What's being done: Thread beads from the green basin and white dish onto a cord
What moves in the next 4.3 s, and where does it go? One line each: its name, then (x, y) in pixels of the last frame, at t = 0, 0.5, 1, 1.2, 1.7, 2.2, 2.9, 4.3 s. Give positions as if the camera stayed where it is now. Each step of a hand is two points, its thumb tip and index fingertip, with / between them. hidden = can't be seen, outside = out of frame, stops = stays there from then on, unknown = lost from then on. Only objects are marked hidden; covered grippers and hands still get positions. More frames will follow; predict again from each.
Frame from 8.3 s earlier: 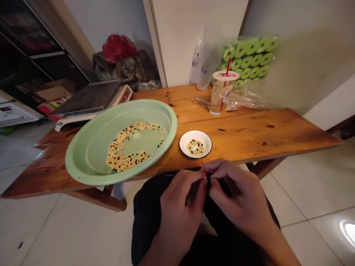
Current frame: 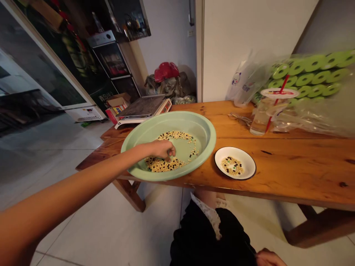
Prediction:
thin beading cord: hidden hidden hidden (254, 254) (254, 260) (249, 254) (247, 253) (243, 251)
yellow bead: hidden hidden outside (240, 244) (237, 246) (238, 247) stops
left hand: (174, 159)/(173, 157) (180, 158)/(178, 158) (240, 247)/outside (240, 246)/(216, 248) (233, 248)/outside (226, 245)/outside outside unknown

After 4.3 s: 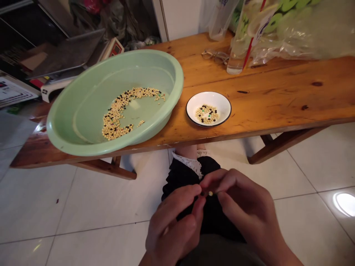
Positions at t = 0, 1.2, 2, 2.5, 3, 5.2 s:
right hand: (215, 194)/(218, 202) (211, 129)/(200, 130) (217, 107)/(215, 112) (216, 106)/(213, 112) (216, 107)/(213, 111) (212, 109)/(209, 104)

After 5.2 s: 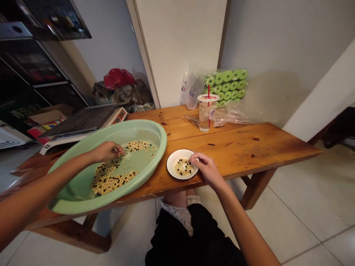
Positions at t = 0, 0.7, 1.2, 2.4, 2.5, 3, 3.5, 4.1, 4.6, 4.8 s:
thin beading cord: hidden hidden (197, 250) (188, 233) (186, 232) hidden hidden (184, 213) (192, 243) (190, 241)
black bead: hidden (173, 220) (182, 242) (192, 234) (190, 233) hidden hidden hidden hidden hidden
yellow bead: hidden (169, 219) (178, 241) (178, 236) (177, 234) hidden hidden (167, 207) (172, 229) (174, 229)
left hand: (129, 148)/(124, 151) (175, 217)/(170, 214) (185, 243)/(170, 230) (176, 241)/(168, 229) (176, 238)/(167, 222) (176, 189)/(172, 176) (174, 165)/(176, 156) (168, 208)/(160, 196) (177, 232)/(164, 215) (178, 231)/(166, 216)
right hand: (189, 159)/(187, 155) (208, 191)/(207, 187) (204, 256)/(202, 261) (193, 233)/(194, 243) (191, 230)/(192, 241) (187, 188)/(184, 193) (186, 165)/(180, 167) (194, 212)/(188, 214) (197, 258)/(196, 253) (184, 253)/(188, 240)

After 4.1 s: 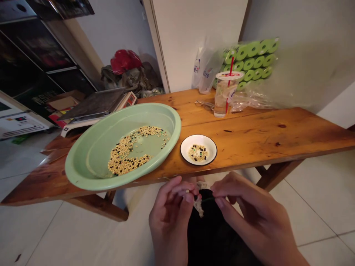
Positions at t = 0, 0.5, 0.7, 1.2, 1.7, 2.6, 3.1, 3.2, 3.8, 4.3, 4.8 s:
thin beading cord: (207, 199) (216, 229) (217, 228) (215, 221) (212, 227) hidden hidden hidden hidden hidden hidden
yellow bead: (187, 191) (196, 214) (198, 214) (197, 218) (201, 225) hidden hidden hidden hidden hidden hidden
left hand: (188, 192)/(180, 180) (200, 217)/(187, 200) (202, 217)/(190, 201) (199, 218)/(184, 206) (201, 224)/(185, 206) (193, 158)/(195, 163) (189, 157)/(190, 161) (188, 158)/(189, 162) (130, 132)/(130, 138) (142, 150)/(137, 150) (142, 150)/(138, 149)
right hand: (218, 199)/(214, 200) (221, 244)/(224, 240) (209, 239)/(215, 227) (219, 226)/(222, 232) (219, 230)/(216, 235) (201, 156)/(196, 161) (199, 154)/(193, 159) (198, 155)/(194, 161) (224, 137)/(227, 138) (225, 140)/(227, 142) (225, 140)/(227, 143)

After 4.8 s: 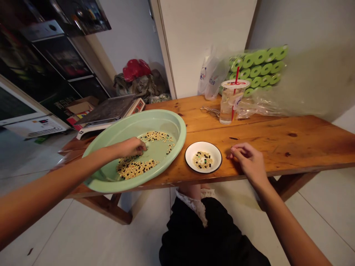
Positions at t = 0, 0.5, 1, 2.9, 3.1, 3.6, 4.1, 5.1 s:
thin beading cord: hidden hidden hidden hidden (209, 243) (209, 254) (217, 255) (217, 246)
small bunch of yellow beads: hidden hidden hidden (188, 211) (194, 229) (195, 240) (204, 244) (206, 242)
left hand: (148, 154)/(145, 153) (139, 162)/(131, 163) (141, 161)/(134, 164) (189, 216)/(189, 220) (193, 225)/(193, 225) (194, 237)/(194, 236) (203, 243)/(206, 242) (205, 245)/(202, 231)
right hand: (230, 148)/(233, 151) (230, 148)/(232, 151) (230, 147)/(231, 151) (237, 190)/(238, 195) (216, 245)/(215, 255) (220, 265)/outside outside (221, 253)/(222, 260)

